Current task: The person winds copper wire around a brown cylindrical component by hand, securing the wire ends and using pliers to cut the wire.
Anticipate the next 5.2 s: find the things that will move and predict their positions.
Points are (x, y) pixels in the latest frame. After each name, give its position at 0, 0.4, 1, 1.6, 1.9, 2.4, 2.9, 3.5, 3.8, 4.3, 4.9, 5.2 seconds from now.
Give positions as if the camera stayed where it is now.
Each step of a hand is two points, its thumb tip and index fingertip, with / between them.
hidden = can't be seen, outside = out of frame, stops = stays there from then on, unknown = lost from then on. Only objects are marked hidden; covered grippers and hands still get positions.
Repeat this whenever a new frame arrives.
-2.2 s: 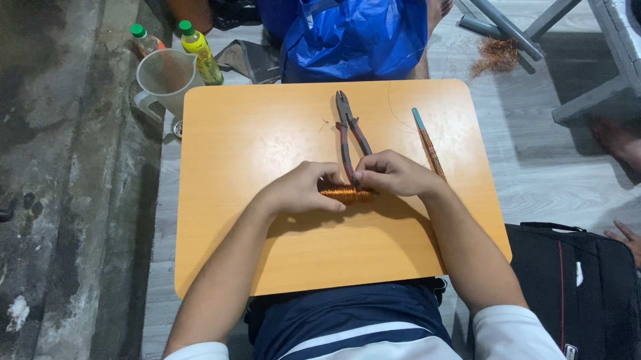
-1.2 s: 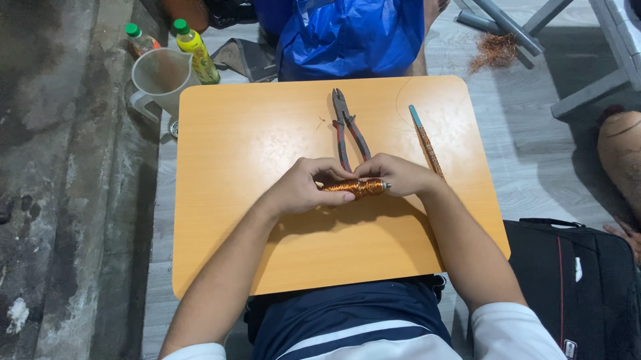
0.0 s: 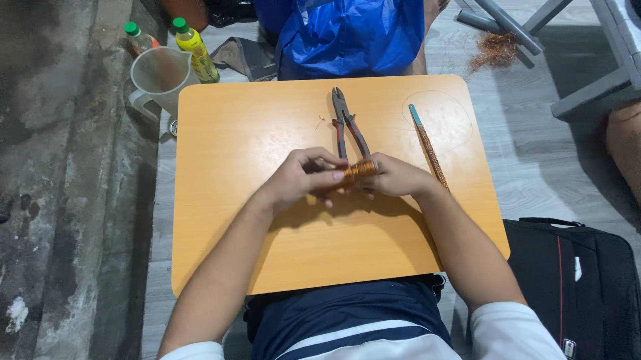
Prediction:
copper wire spool on metal shaft: (347, 174) (340, 184) (341, 167) (339, 178) (332, 160) (339, 201) (328, 151) (329, 183) (323, 155) (335, 161) (337, 150) (335, 155)
teal hacksaw blade wrapped in copper wire: (434, 161) (434, 161) (434, 161) (434, 161) (434, 161) (434, 161) (397, 158) (374, 142) (370, 149) hidden hidden hidden
left hand: (347, 178)/(347, 164) (347, 192)/(347, 177) (339, 163)/(339, 151) (341, 174)/(340, 164) (329, 148)/(329, 148) (339, 216)/(343, 190) (332, 165)/(333, 140) (334, 202)/(340, 172) (334, 174)/(331, 142) (339, 178)/(339, 149) (336, 157)/(335, 150) (332, 149)/(330, 150)
right hand: (348, 185)/(352, 196) (361, 173)/(357, 185) (341, 194)/(345, 208) (358, 175)/(352, 186) (343, 184)/(332, 191) (356, 172)/(356, 186) (345, 176)/(344, 189) (355, 169)/(351, 179) (349, 171)/(331, 168) (347, 167)/(345, 174) (349, 159)/(346, 165) (347, 156)/(340, 159)

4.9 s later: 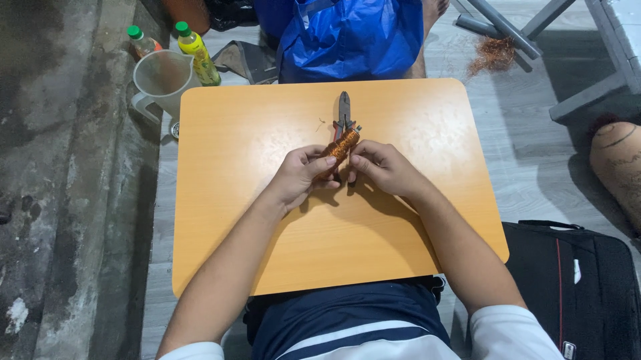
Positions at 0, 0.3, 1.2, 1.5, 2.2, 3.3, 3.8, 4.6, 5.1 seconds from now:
copper wire spool on metal shaft: (338, 151) (335, 156) (337, 160) (327, 155) (300, 138) (316, 151) (307, 146) (303, 142) (294, 140)
red and gray cutting pliers: (344, 123) (344, 125) (332, 134) stops
teal hacksaw blade wrapped in copper wire: hidden hidden hidden hidden (383, 173) (460, 181) (457, 189) (488, 188) (486, 211)
left hand: (337, 158)/(336, 152) (333, 150)/(331, 152) (329, 150)/(337, 152) (339, 155)/(335, 149) (315, 135)/(315, 136) (322, 140)/(335, 133) (316, 139)/(324, 133) (309, 132)/(316, 127) (303, 131)/(311, 125)
right hand: (350, 160)/(346, 166) (348, 158)/(340, 160) (351, 163)/(346, 162) (341, 171)/(338, 167) (366, 159)/(357, 173) (433, 154)/(425, 174) (431, 179)/(422, 183) (452, 159)/(458, 165) (441, 188)/(434, 192)

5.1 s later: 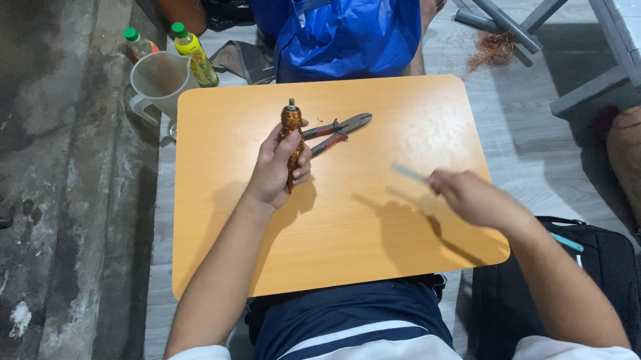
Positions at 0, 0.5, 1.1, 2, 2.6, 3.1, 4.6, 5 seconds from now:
copper wire spool on metal shaft: (291, 139) (296, 142) (298, 144) (325, 175) (307, 164) (289, 143) (280, 140) (249, 125)
teal hacksaw blade wrapped in copper wire: (486, 207) (476, 216) (464, 182) (466, 166) (484, 154) (502, 161) (450, 118) (457, 190)
left hand: (300, 130)/(308, 124) (307, 135)/(308, 134) (309, 139)/(314, 130) (338, 187)/(347, 168) (314, 161)/(324, 153) (297, 137)/(305, 130) (287, 129)/(289, 127) (256, 113)/(256, 110)
right hand: (439, 185)/(433, 189) (434, 214)/(457, 226) (433, 168)/(430, 170) (443, 152)/(439, 154) (458, 151)/(447, 144) (445, 176)/(448, 177) (463, 107)/(435, 117) (430, 195)/(425, 204)

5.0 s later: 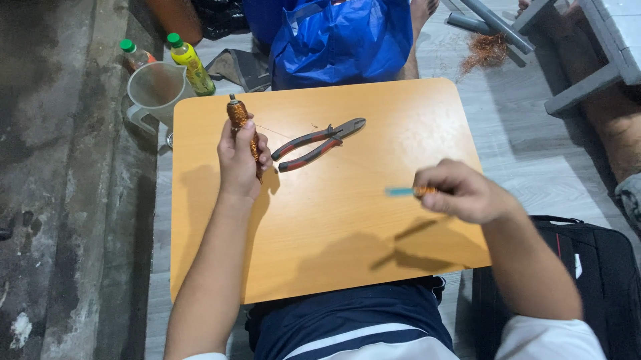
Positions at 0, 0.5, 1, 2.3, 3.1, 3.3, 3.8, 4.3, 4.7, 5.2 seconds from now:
copper wire spool on metal shaft: (244, 132) (239, 130) (244, 131) (237, 133) (208, 124) (210, 131) (197, 131) (183, 128) (186, 129) (188, 128)
teal hacksaw blade wrapped in copper wire: (451, 190) (487, 223) (494, 197) (519, 225) (531, 221) (537, 171) (483, 138) (437, 135) (432, 151) (450, 202)
left hand: (250, 119)/(251, 117) (251, 124)/(250, 120) (251, 123)/(252, 120) (241, 119)/(244, 116) (211, 112)/(214, 109) (212, 116)/(215, 118) (196, 115)/(196, 117) (180, 113)/(182, 111) (185, 113)/(186, 112) (190, 115)/(193, 112)
right hand: (425, 196)/(420, 205) (424, 215)/(448, 232) (458, 179)/(465, 200) (464, 222)/(481, 242) (470, 206)/(468, 217) (501, 139)/(501, 150) (465, 104)/(458, 113) (419, 133)/(410, 133) (433, 161)/(417, 167) (427, 271)/(456, 250)

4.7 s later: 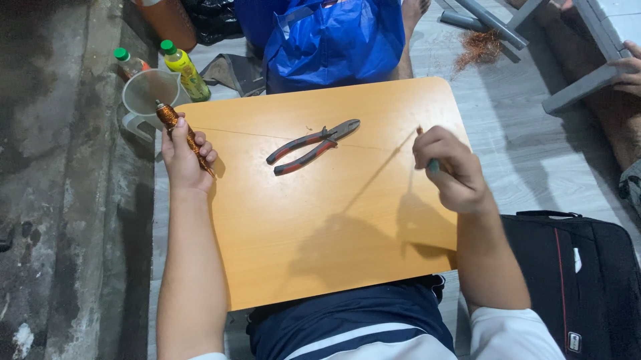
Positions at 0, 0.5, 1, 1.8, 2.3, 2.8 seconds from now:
copper wire spool on metal shaft: (182, 134) (184, 133) (185, 133) (169, 126) stops
teal hacksaw blade wrapped in copper wire: (427, 150) (446, 200) (453, 260) (468, 215) (489, 217) (516, 230)
right hand: (428, 160)/(412, 166) (424, 271)/(453, 249) (432, 303)/(456, 278) (448, 300)/(457, 289) (466, 305)/(508, 287) (487, 318)/(519, 302)

